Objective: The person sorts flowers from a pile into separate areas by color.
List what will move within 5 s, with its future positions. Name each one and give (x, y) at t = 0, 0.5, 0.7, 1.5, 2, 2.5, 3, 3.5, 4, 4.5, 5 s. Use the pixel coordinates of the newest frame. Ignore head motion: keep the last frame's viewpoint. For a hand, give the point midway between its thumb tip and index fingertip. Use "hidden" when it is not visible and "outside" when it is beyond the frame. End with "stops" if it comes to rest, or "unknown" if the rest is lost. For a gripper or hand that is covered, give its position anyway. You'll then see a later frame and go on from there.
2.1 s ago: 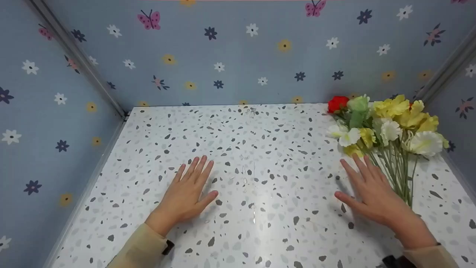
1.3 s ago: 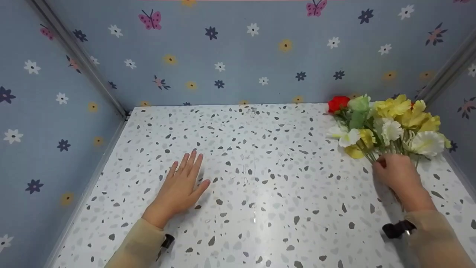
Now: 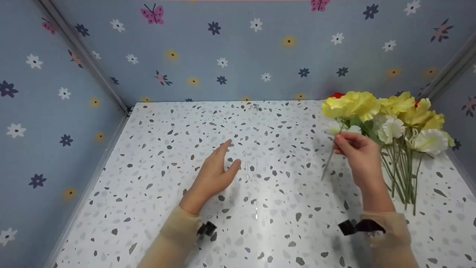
yellow iris flower: (348, 113) (306, 117) (306, 120) (262, 101) (155, 112) (141, 128) stops
red rose: (337, 96) (337, 96) (337, 96) (337, 96) (337, 96) (337, 96) (345, 108) (362, 93) (355, 86) (313, 95) (290, 103)
left hand: (230, 146) (276, 163) (278, 168) (233, 152) (143, 149) (124, 162) (125, 166) (124, 161) (188, 136) (258, 162) (268, 174)
right hand: (330, 134) (286, 139) (285, 140) (318, 143) (362, 149) (359, 154) (356, 150) (362, 138) (343, 129) (292, 138) (275, 145)

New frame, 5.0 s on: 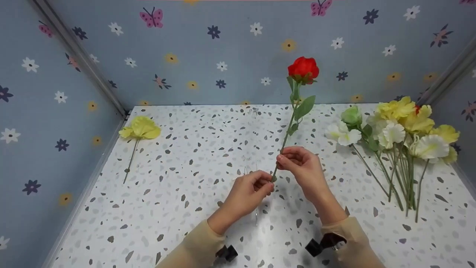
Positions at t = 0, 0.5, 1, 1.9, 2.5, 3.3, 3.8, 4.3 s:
red rose: (294, 112) (295, 117) (289, 117) (194, 112) (183, 127) stops
white iris flower: (345, 137) (345, 137) (345, 137) (345, 137) (345, 137) (345, 136) (357, 125) (369, 107)
left hand: (268, 180) (270, 180) (270, 181) (182, 156) (172, 168) (170, 164) (170, 167) (170, 169)
right hand: (275, 151) (276, 149) (273, 152) (366, 151) (359, 161) (355, 163) (354, 156) (351, 144)

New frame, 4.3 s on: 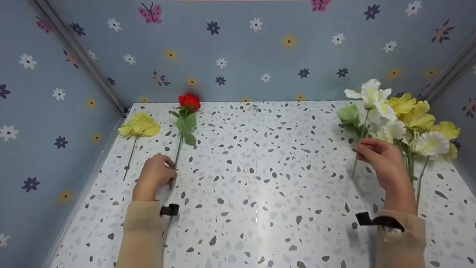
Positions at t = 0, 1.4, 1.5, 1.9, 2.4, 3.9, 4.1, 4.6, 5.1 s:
white iris flower: (370, 103) (280, 124) (281, 116) (281, 117) (283, 120) (236, 121) stops
left hand: (170, 166) (268, 180) (267, 180) (265, 180) (262, 178) (226, 159) stops
right hand: (351, 141) (269, 155) (270, 152) (269, 153) (267, 155) (370, 155) (370, 156) (373, 159) (373, 160)

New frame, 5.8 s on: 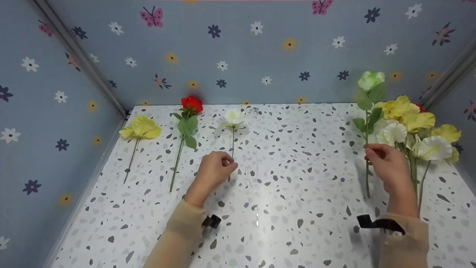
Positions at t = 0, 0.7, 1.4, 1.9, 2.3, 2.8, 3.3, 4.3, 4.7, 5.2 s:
pale green rose: (368, 115) (310, 120) (290, 119) (288, 118) (293, 118) (277, 121) (272, 128) (270, 128) stops
yellow iris flower: (419, 121) (419, 121) (419, 121) (419, 121) (419, 121) (419, 121) (419, 121) (421, 121) (422, 96) (340, 86)
left hand: (230, 160) (268, 171) (277, 181) (276, 181) (274, 178) (263, 167) (261, 167) (264, 168) (260, 163) (266, 155)
right hand: (360, 144) (299, 145) (279, 152) (278, 153) (283, 153) (335, 143) (393, 154) (403, 159) (392, 138) (317, 134)

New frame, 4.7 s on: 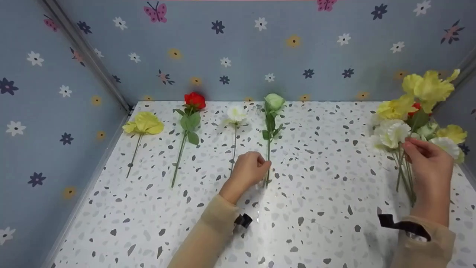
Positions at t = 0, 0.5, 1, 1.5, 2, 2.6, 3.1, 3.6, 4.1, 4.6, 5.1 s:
yellow iris flower: (428, 95) (344, 83) (311, 95) (311, 96) (313, 93) (321, 101) (220, 73) (153, 92) (146, 111) stops
left hand: (262, 161) (267, 152) (279, 163) (281, 171) (279, 171) (271, 165) (197, 134) (138, 145) (130, 156) (132, 159) (134, 155)
right hand: (396, 137) (320, 132) (289, 143) (289, 143) (288, 144) (295, 143) (373, 139) (414, 163) (406, 166) stops

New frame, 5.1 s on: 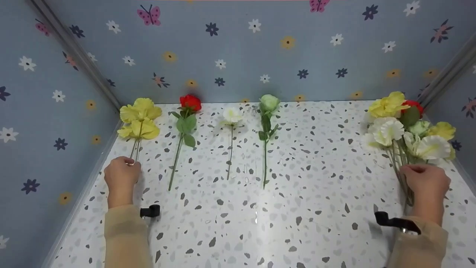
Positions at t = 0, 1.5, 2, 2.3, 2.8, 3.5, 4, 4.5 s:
yellow iris flower: (388, 107) (387, 104) (396, 103) (419, 88) (379, 109) stops
white iris flower: hidden (404, 107) (418, 112) (451, 91) (439, 76) (312, 74) (294, 83) (309, 89)
left hand: (131, 159) (152, 149) (163, 148) (172, 147) (206, 146) (257, 161) (271, 177) (272, 181)
right hand: (400, 163) (415, 158) (414, 157) (424, 153) (389, 132) (285, 145) (272, 154) (277, 149)

